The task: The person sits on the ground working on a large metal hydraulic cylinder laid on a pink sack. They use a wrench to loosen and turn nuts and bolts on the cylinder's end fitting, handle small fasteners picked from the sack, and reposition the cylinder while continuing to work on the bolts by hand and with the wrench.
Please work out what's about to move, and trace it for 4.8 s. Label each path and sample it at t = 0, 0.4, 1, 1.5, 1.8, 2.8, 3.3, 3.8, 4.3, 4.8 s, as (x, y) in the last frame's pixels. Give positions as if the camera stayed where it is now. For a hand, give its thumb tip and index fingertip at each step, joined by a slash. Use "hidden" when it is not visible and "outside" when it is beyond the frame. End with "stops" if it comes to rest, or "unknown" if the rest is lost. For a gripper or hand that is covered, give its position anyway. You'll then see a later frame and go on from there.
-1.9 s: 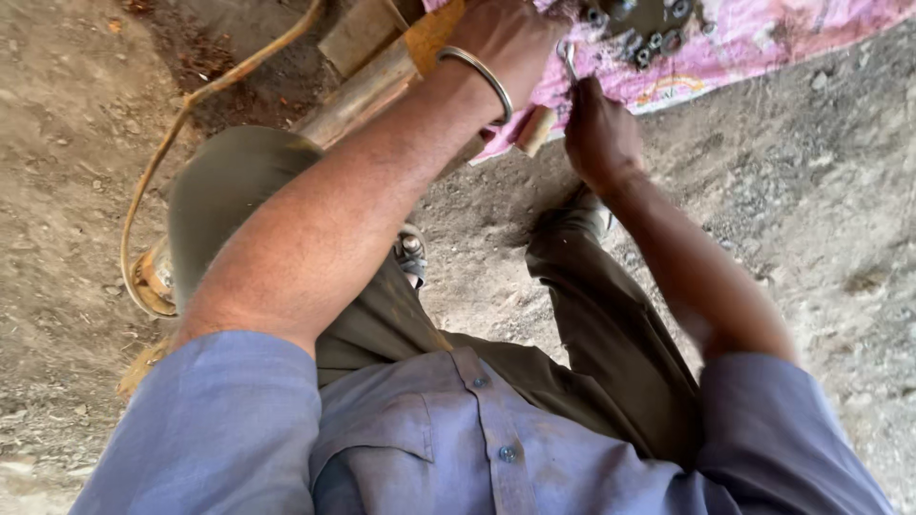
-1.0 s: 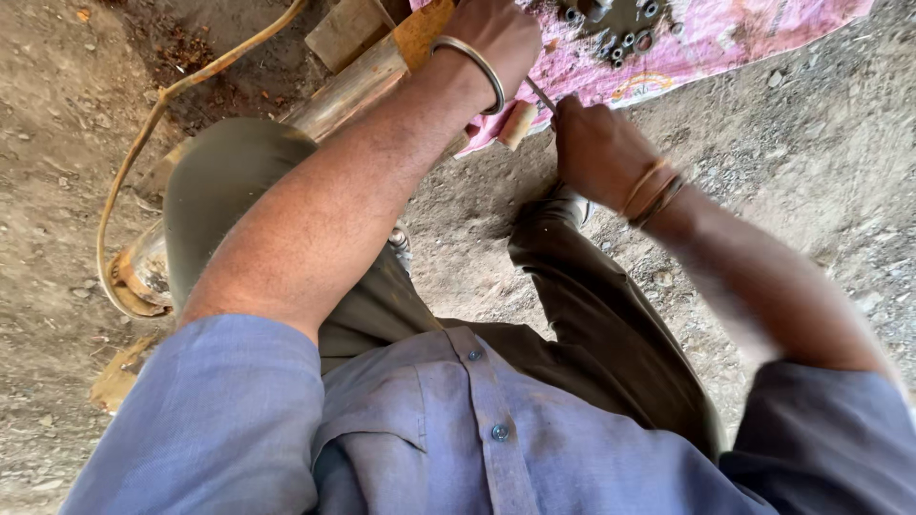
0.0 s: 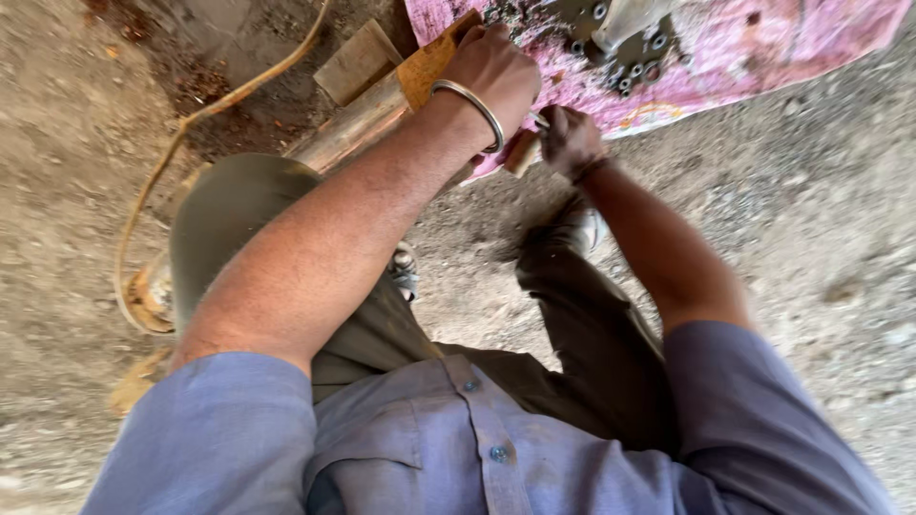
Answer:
steel combination wrench: (541, 122) (551, 145) (545, 100) (565, 123) (547, 113) (535, 115) (545, 134) (549, 130) (546, 145) (550, 136)
left hand: (501, 97)/(496, 95) (504, 101)/(495, 105) (490, 84)/(537, 47) (496, 89)/(540, 63) (504, 93)/(517, 92) (502, 79)/(491, 92) (498, 92)/(491, 91) (507, 99)/(498, 100) (506, 108)/(497, 105) (518, 86)/(509, 87)
right hand: (534, 119)/(536, 109) (570, 171)/(580, 175) (556, 92)/(559, 84) (571, 146)/(572, 151) (564, 130)/(577, 151) (562, 137)/(572, 145) (552, 150)/(561, 152) (562, 148)/(568, 149) (555, 154)/(558, 154) (572, 159)/(583, 196)

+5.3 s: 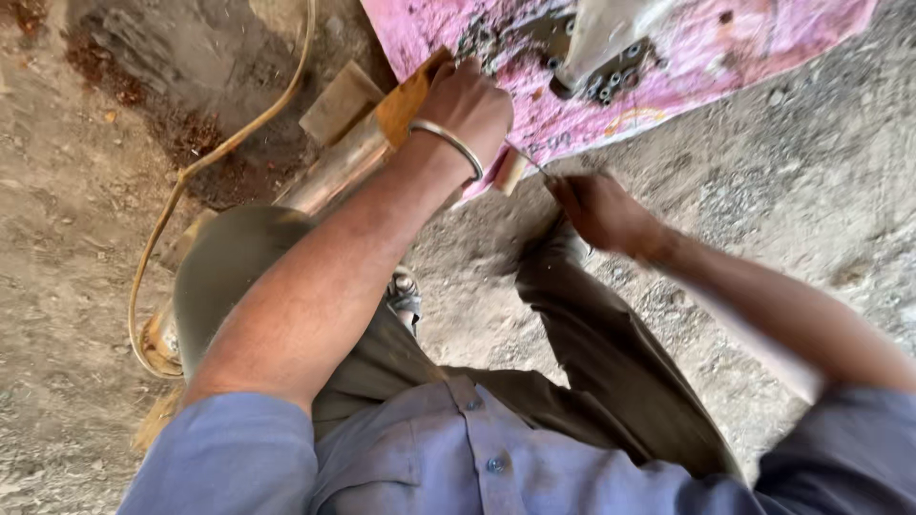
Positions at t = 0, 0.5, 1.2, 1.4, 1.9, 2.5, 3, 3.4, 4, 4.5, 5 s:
steel combination wrench: (535, 164) (527, 155) (526, 130) (572, 113) (533, 144) (519, 139) (536, 149) (541, 149) (551, 168) (511, 130) (533, 147)
left hand: (481, 122)/(468, 126) (473, 128)/(469, 127) (467, 106)/(509, 76) (464, 113)/(507, 81) (479, 111)/(504, 111) (472, 109)/(476, 121) (484, 111)/(481, 122) (493, 123)/(480, 124) (490, 126)/(479, 132) (473, 106)/(496, 82) (471, 114)/(523, 83)
right hand: (548, 172)/(561, 191) (533, 165)/(543, 165) (553, 144)/(535, 117) (573, 128)/(571, 130) (566, 171)/(549, 162) (566, 175)/(567, 184) (544, 171)/(549, 168) (540, 146)/(543, 145) (555, 166)/(559, 163) (530, 112)/(527, 118) (547, 173)/(539, 166)

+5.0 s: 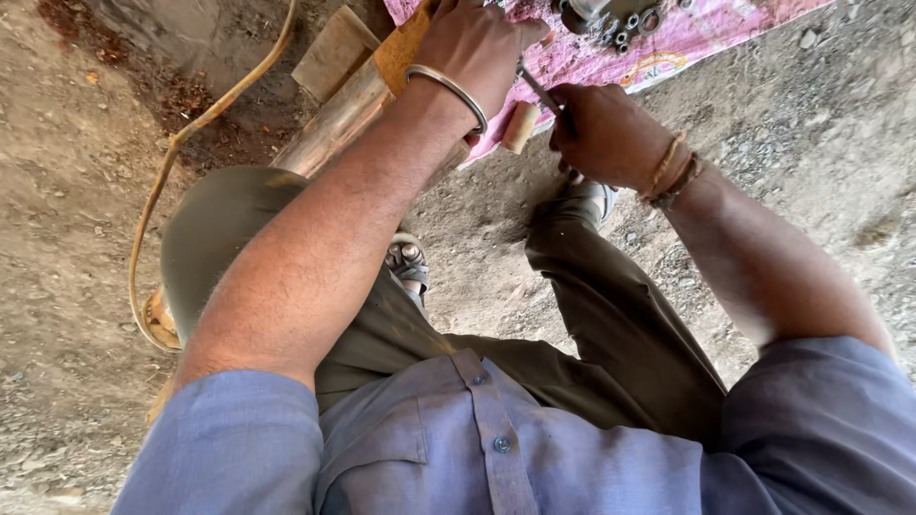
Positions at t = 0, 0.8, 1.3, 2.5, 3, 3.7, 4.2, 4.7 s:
steel combination wrench: (544, 96) (540, 102) (540, 97) (520, 80) (580, 82) (530, 77) (519, 97) (541, 87)
left hand: (476, 60)/(533, 24) (483, 69)/(481, 77) (495, 52)/(494, 64) (478, 57)/(523, 27) (483, 60)/(514, 11) (487, 65)/(493, 64) (480, 57)/(476, 75) (510, 41)/(506, 56)
right hand: (559, 124)/(551, 117) (557, 117)/(562, 119) (572, 131)/(579, 138) (526, 74)/(524, 70) (583, 94)/(588, 97) (567, 73)/(593, 97) (556, 135)/(562, 143) (577, 120)/(587, 139)

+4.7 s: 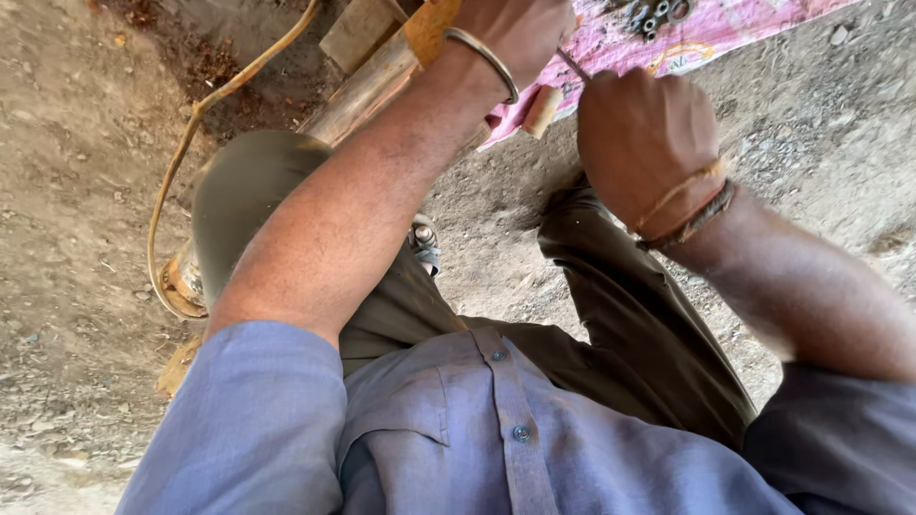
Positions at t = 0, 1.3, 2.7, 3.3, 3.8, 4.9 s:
steel combination wrench: (575, 67) (574, 85) (564, 72) (559, 80) (558, 76) (572, 93)
left hand: (543, 21)/(538, 37) (524, 47)/(518, 48) (531, 44)/(525, 51) (506, 51)/(510, 56) (507, 26)/(530, 1) (507, 49)/(535, 22)
right hand: (609, 102)/(618, 122) (589, 99)/(593, 98) (559, 48)/(572, 68) (553, 78)/(570, 82) (542, 64)/(554, 70) (576, 122)/(571, 115)

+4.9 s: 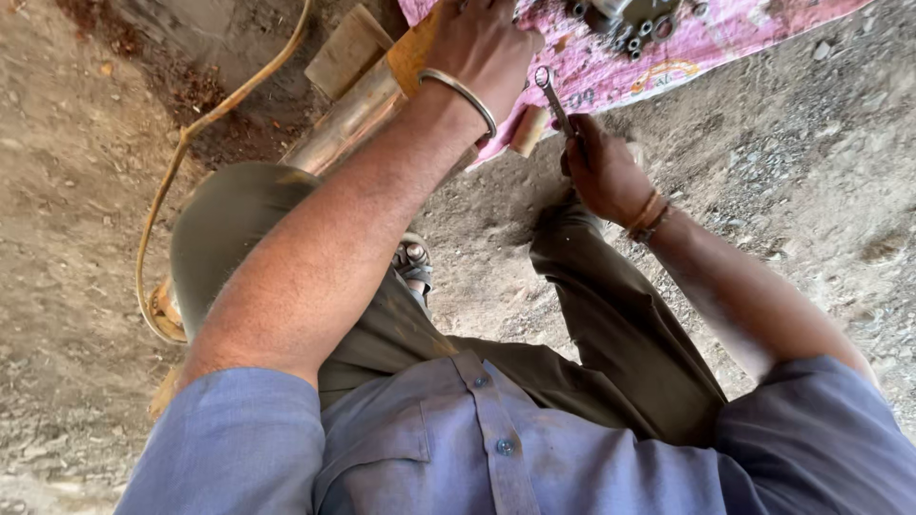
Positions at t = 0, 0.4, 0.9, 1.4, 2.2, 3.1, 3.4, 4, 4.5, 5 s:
steel combination wrench: (560, 112) (551, 98) (544, 112) (545, 113) (535, 90) (518, 73) (524, 74) (536, 77) (532, 77) (532, 70)
left hand: (493, 71)/(520, 44) (497, 68)/(501, 73) (495, 62)/(486, 69) (516, 36)/(510, 47) (502, 78)/outside (491, 74)/(375, 21) (497, 77)/(374, 34) (504, 67)/(380, 32) (514, 71)/(387, 34) (513, 67)/(397, 25)
right hand: (565, 141)/(560, 133) (590, 126)/(582, 118) (578, 155)/(589, 156) (573, 161)/(585, 169) (541, 76)/(538, 81) (530, 67)/(533, 55) (586, 54)/(582, 47) (573, 90)/(577, 103) (568, 99)/(593, 124) (561, 101)/(572, 105)

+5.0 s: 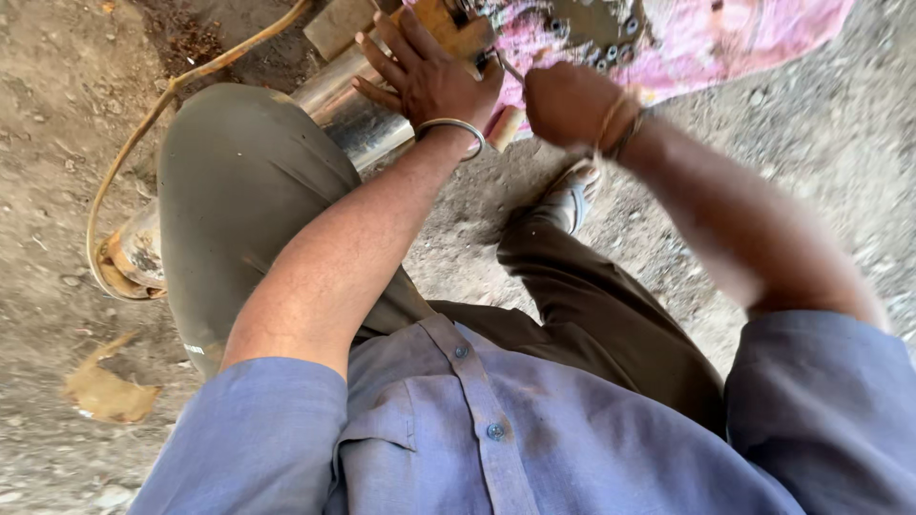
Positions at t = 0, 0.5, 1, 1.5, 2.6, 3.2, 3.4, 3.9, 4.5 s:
steel combination wrench: (514, 72) (532, 71) (529, 66) (516, 67) (549, 48) (514, 61) (532, 66) (512, 59) (541, 67)
right hand: (537, 102)/(546, 108) (547, 110)/(545, 114) (507, 64)/(513, 52) (513, 61)/(519, 37) (538, 58)/(563, 76) (508, 71)/(505, 47) (538, 99)/(537, 93) (514, 47)/(514, 28) (534, 79)/(549, 98)

